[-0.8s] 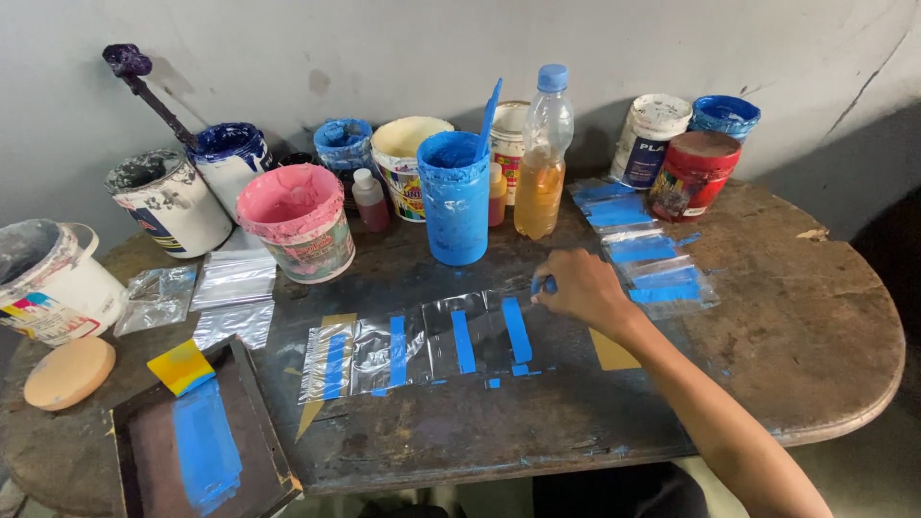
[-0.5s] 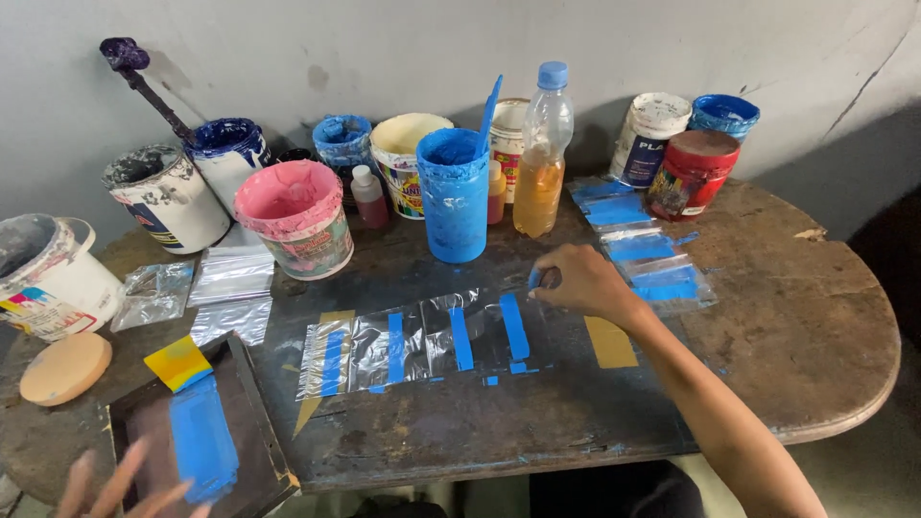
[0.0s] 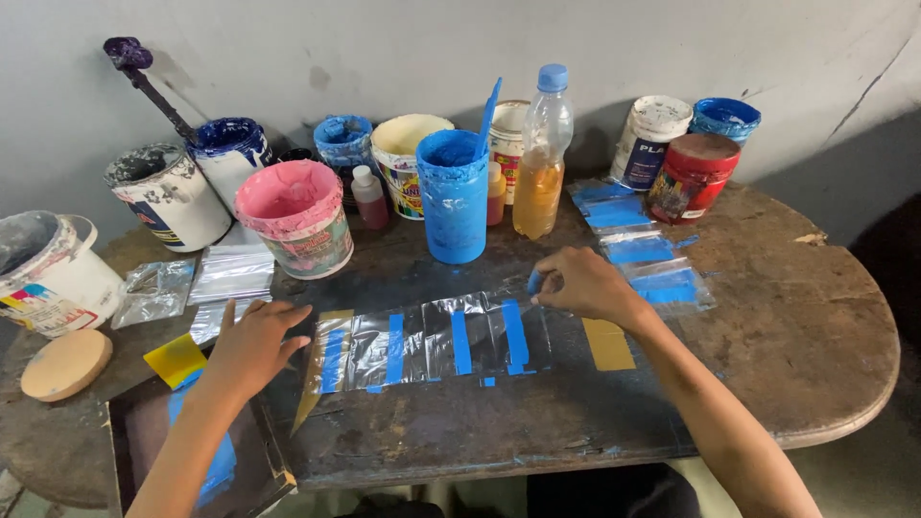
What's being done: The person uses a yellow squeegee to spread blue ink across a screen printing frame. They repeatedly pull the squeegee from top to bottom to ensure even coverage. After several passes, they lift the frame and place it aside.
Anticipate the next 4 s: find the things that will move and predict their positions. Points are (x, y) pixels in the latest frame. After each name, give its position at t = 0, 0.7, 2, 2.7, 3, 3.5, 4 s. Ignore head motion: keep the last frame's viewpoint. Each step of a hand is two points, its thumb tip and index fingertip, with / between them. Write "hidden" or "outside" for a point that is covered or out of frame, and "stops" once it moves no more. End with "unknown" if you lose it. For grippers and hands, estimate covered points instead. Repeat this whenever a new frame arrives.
clear plastic strip with blue stripes: (437, 340) (438, 337) (473, 292) (656, 239) (674, 229) (652, 228) (645, 235)
left hand: (300, 335)/(311, 312) (313, 332)/(309, 332) (350, 325)/(329, 315) (567, 322)/(541, 305) (639, 333)/(616, 307) (659, 307)/(639, 282) (661, 307)/(645, 282)
right hand: (537, 302)/(539, 297) (537, 300)/(540, 295) (613, 230)/(603, 217) (756, 137)/(745, 144) (731, 111)/(733, 118) (668, 123)/(648, 114) (636, 132)/(620, 138)

